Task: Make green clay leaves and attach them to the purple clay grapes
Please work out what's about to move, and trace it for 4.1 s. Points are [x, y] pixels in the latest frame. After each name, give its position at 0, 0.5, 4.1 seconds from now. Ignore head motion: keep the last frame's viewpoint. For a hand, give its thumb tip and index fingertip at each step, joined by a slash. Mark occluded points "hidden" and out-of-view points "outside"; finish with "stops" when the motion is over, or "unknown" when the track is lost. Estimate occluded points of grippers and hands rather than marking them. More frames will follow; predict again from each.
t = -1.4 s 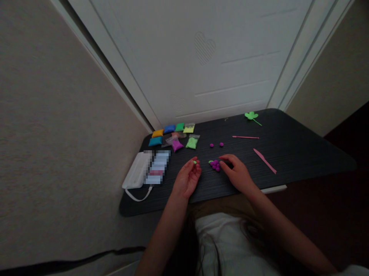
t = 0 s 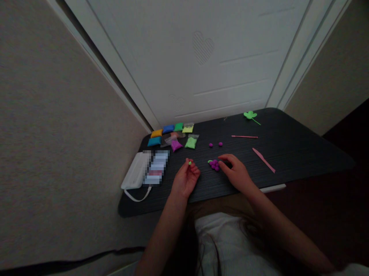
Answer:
small green clay piece: [190, 163] [183, 172] [212, 195]
left hand: [188, 159]/[191, 161] [183, 163]/[185, 160] [197, 164]/[199, 148]
right hand: [221, 162]/[218, 159] [221, 163]/[218, 160] [241, 198]/[220, 156]

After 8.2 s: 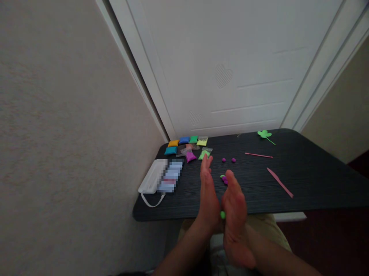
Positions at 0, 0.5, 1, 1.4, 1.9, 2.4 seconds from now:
small green clay piece: hidden [221, 206] [218, 189] [213, 194] [217, 195] [231, 196]

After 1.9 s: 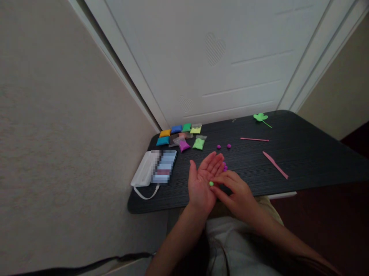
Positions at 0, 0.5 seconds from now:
small green clay piece: [211, 184] [225, 185]
left hand: [194, 160]/[215, 154] [222, 189]/[226, 182]
right hand: [215, 189]/[212, 183] [230, 190]/[225, 182]

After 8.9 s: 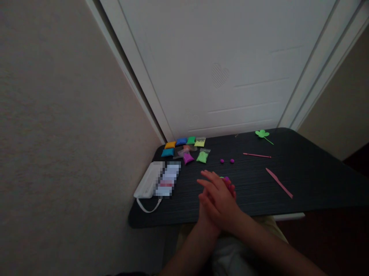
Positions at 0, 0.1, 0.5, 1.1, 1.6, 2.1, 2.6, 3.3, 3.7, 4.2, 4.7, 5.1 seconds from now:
small green clay piece: hidden [222, 199] [215, 204] [232, 190] [238, 185] [239, 183] [240, 183] [233, 186] [225, 185] stops
purple clay grape bunch: [227, 181] [227, 181] [227, 181] [227, 181] [227, 181] [227, 181] [226, 182] [208, 181] stops
right hand: [202, 197]/[197, 182] [211, 192]/[204, 180] [225, 206]/[219, 201] [233, 195]/[231, 190] [240, 187]/[239, 184] [240, 184]/[240, 183] [241, 184]/[239, 182] [234, 188]/[233, 187] [226, 188]/[225, 185] [229, 186]/[239, 193] [224, 185]/[236, 194] [225, 185]/[236, 194]

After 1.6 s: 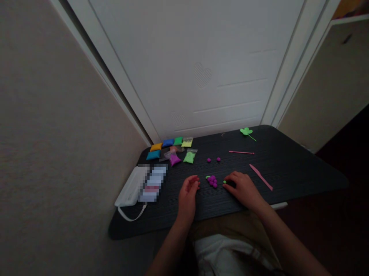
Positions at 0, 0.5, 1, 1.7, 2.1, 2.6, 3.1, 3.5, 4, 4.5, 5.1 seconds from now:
small green clay piece: [224, 182] [225, 181] [225, 180] [219, 185] [212, 184] stops
purple clay grape bunch: [213, 181] [213, 181] [212, 181] [194, 182] stops
left hand: [197, 181]/[198, 176] [217, 186]/[202, 169] [215, 185]/[208, 169] [195, 187]/[190, 171] [195, 187]/[189, 174] [194, 186]/[188, 174] [194, 186]/[189, 175] stops
right hand: [225, 184]/[225, 182] [226, 182]/[225, 180] [226, 182]/[225, 180] [219, 186]/[219, 185] [212, 187]/[211, 184] [215, 185]/[224, 191] [210, 184]/[222, 192] [211, 184]/[222, 192] [211, 183]/[222, 191] [209, 185]/[222, 192] [209, 187]/[222, 192]

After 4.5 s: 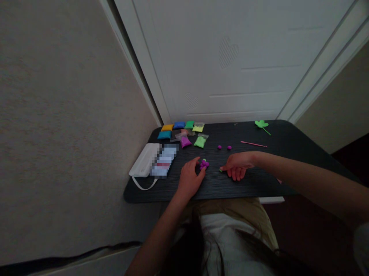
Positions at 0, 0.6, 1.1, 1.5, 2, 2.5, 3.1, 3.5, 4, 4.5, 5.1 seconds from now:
right hand: [219, 169]/[230, 177] [218, 170]/[230, 177] [218, 171]/[230, 177] [217, 172]/[230, 177] [217, 171]/[231, 177] [218, 171]/[231, 177] [219, 171]/[230, 176] [223, 169]/[223, 170] [222, 172]/[220, 169] [223, 179]/[218, 171] [225, 179]/[223, 172]

